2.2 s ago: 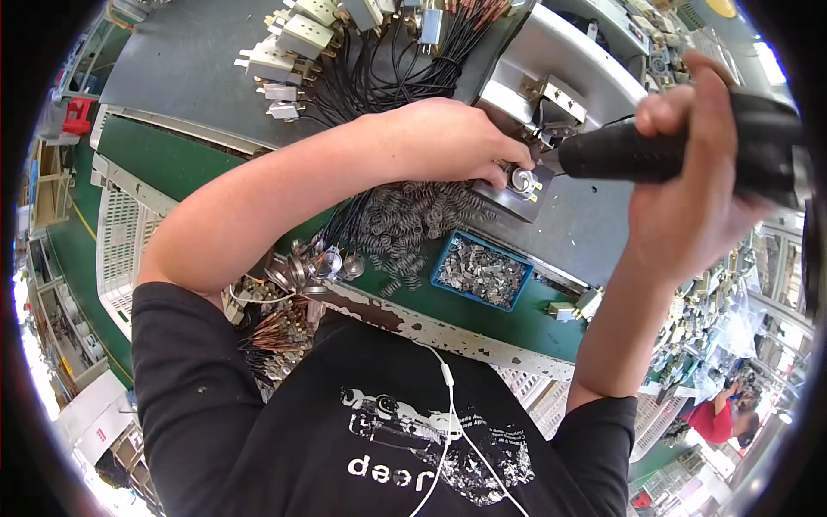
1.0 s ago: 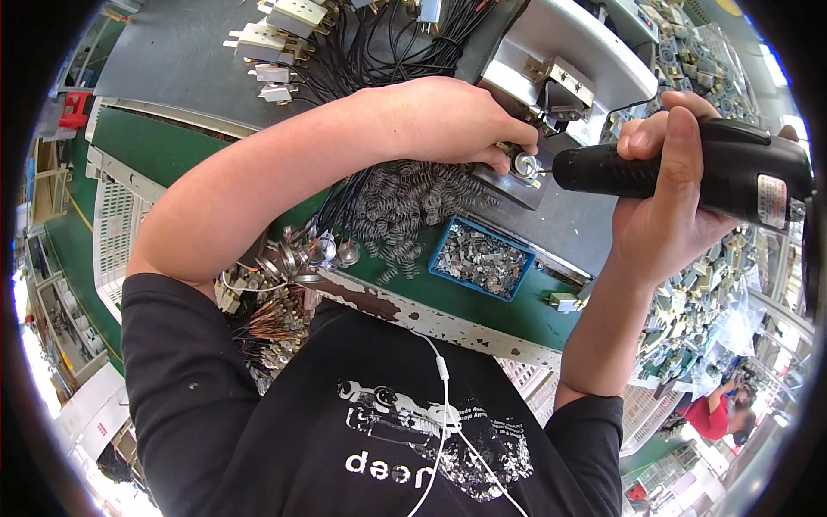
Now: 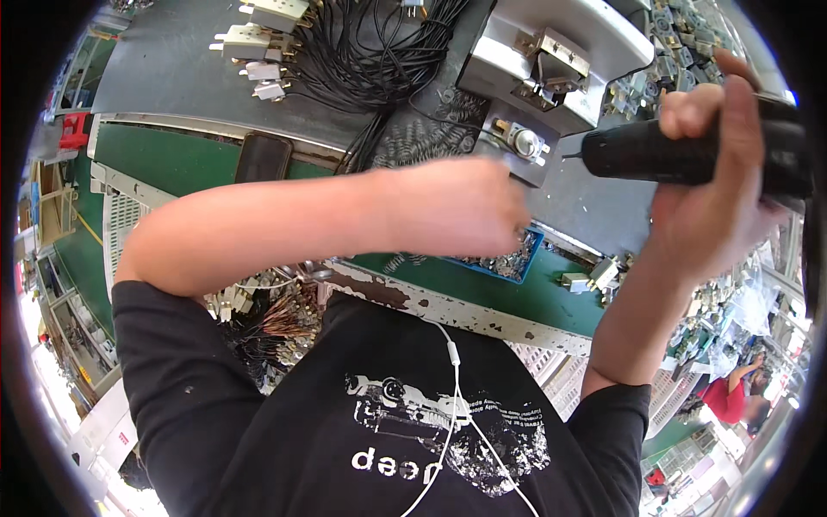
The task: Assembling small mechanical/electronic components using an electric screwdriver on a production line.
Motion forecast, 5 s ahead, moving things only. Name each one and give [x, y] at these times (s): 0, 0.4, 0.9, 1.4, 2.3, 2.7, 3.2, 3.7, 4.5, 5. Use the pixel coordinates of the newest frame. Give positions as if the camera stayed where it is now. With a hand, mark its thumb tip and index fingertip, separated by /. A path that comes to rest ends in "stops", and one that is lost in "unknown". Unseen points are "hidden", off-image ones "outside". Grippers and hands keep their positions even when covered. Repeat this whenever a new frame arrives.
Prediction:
black electric screwdriver: [698, 150] [716, 115] [711, 95] [695, 57] [685, 116] [659, 102] [644, 76] [661, 86] [714, 75] [714, 75]
gray thermostat with metal disc and black lead: [523, 142] [523, 142] [523, 142] [523, 142] [523, 142] [523, 142] [523, 142] [517, 142] [507, 39] outside
left hand: [486, 236]/[485, 234] [473, 247]/[475, 243] [485, 255]/[490, 246] [497, 259]/[510, 249] [488, 152]/[493, 144] [487, 150]/[491, 146] [494, 153]/[488, 127] [495, 157]/[500, 128] [492, 104]/[554, 121] outside

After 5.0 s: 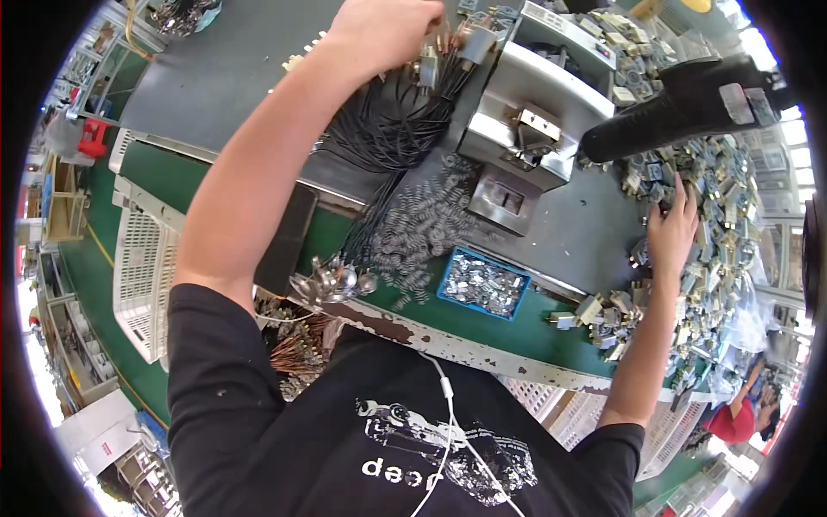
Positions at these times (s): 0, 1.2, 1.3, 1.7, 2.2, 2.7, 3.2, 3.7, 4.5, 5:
round metal disc with black lead: hidden hidden hidden hidden hidden [360, 270] [471, 250] [543, 279] [529, 284] [541, 255]
left hand: [422, 36]/[420, 26] [432, 152]/[435, 139] [426, 151]/[429, 139] [396, 163]/[398, 149] [370, 174]/[381, 163] [362, 176]/[372, 162] [443, 179]/[456, 170] [446, 168]/[450, 152] [494, 207]/[504, 196] [479, 249]/[480, 235]
right hand: [656, 203]/[671, 180] [521, 214]/[518, 188] [521, 215]/[517, 189] [523, 206]/[513, 183] [525, 213]/[510, 185] [384, 269]/[369, 251] [462, 258]/[458, 247] [509, 278]/[503, 258] [517, 295]/[515, 258] [528, 270]/[525, 249]

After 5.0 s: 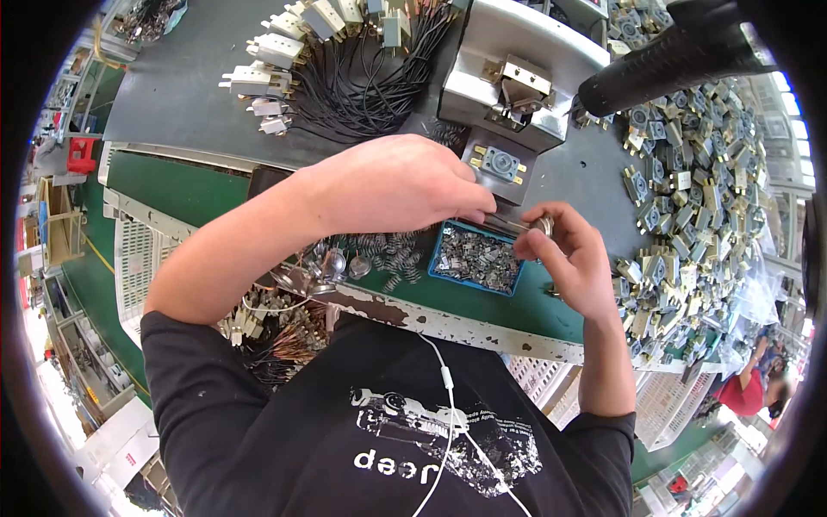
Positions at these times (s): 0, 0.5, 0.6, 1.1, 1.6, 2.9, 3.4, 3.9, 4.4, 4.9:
black electric screwdriver: [665, 62] [665, 62] [665, 62] [665, 62] [665, 62] [703, 145] [670, 69] [627, 22] [673, 124] [650, 126]
round metal disc with black lead: [540, 227] [529, 185] [509, 195] [508, 206] [500, 209] [501, 165] stops
left hand: [470, 225]/[471, 208] [455, 197]/[462, 192] [439, 211]/[446, 204] [470, 225]/[450, 204] [469, 228]/[466, 199] [480, 175]/[495, 154] stops
right hand: [527, 244]/[523, 221] [568, 186]/[545, 155] [518, 193]/[495, 176] [504, 227]/[505, 183] [513, 233]/[512, 187] unknown

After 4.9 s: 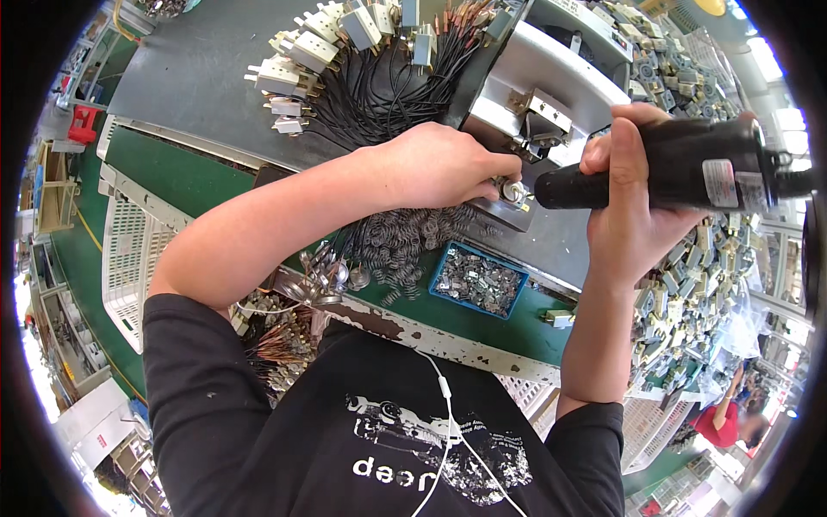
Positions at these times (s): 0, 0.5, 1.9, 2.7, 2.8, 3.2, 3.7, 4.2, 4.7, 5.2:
black electric screwdriver: [662, 171] [651, 167] [683, 139] [679, 138] [686, 174] [658, 145] [632, 121] [628, 121] [682, 148] [693, 161]
left hand: [489, 198]/[503, 177] [491, 200]/[504, 179] [474, 283]/[480, 274] [491, 201]/[486, 190] [491, 202]/[489, 190] [484, 198]/[486, 189] [491, 195]/[490, 181] [490, 201]/[481, 177] [491, 198]/[499, 175] [493, 196]/[498, 176]
right hand: [613, 123]/[723, 105] [590, 122]/[709, 90] [682, 72]/[689, 64] [654, 77]/[665, 63] [674, 112]/[702, 76] [603, 92]/[626, 79] [551, 79]/[573, 79] [537, 85]/[569, 73] [789, 226]/[739, 60] unknown

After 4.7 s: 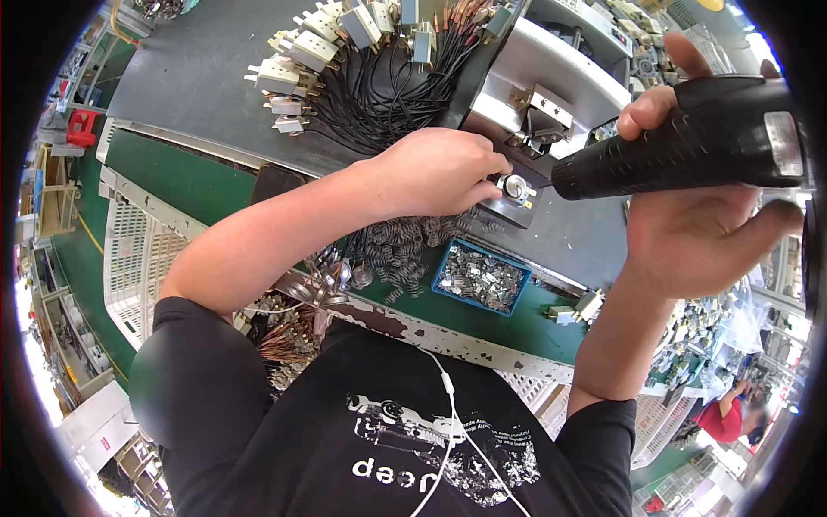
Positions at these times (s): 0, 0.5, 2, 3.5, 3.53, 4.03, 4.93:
black electric screwdriver: [685, 145] [696, 158] [635, 140] [721, 240] [721, 244] [721, 233] [697, 133]
left hand: [494, 195]/[502, 172] [496, 193]/[500, 173] [502, 200]/[489, 176] outside outside [475, 121]/[485, 103] [492, 199]/[495, 188]

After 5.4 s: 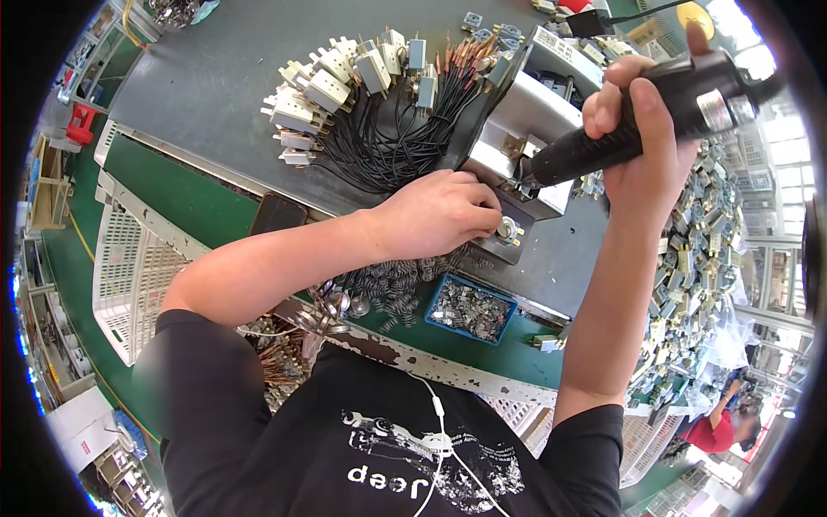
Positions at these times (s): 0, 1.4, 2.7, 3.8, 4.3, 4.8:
black electric screwdriver: [643, 124] [616, 170] [659, 218] [635, 187] stops
gray thermostat housing: [509, 231] [509, 231] [510, 249] [275, 137] stops
gray thermostat housing: hidden hidden hidden [610, 253] [594, 254] [566, 256]
left hand: [483, 236]/[485, 227] [482, 232]/[481, 218] [475, 248]/[508, 234] [544, 205]/[557, 158] [545, 383]/[577, 339] [441, 277]/[450, 268]
right hand: [634, 85]/[680, 31] [547, 135]/[636, 69] [681, 161]/[683, 141] [612, 267]/[611, 239] [611, 255]/[609, 241] [567, 273]/[583, 236]

